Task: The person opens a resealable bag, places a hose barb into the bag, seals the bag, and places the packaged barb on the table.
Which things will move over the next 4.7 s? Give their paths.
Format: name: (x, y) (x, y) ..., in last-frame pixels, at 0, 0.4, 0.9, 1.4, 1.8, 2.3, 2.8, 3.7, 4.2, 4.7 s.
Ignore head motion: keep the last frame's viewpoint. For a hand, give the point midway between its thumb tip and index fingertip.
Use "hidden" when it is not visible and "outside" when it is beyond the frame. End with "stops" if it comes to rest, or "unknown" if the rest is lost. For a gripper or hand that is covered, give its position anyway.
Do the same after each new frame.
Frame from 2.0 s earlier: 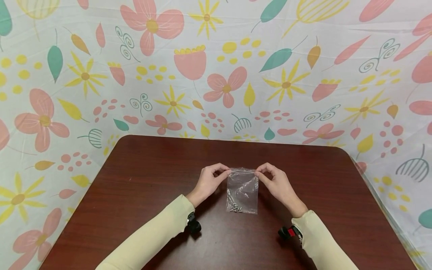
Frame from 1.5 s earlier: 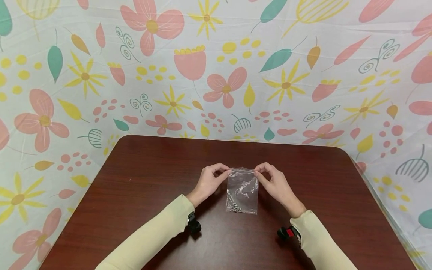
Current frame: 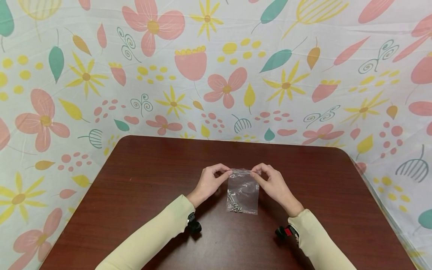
right hand: (258, 174) (258, 174) (256, 174) (256, 174) (255, 173) (253, 175) (252, 175) (249, 175) stops

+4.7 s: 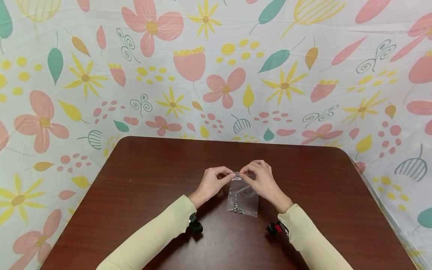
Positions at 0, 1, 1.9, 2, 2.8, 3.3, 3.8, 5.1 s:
right hand: (247, 175) (245, 177) (250, 175) (251, 175) (258, 175) (261, 174) (261, 175) (261, 170)

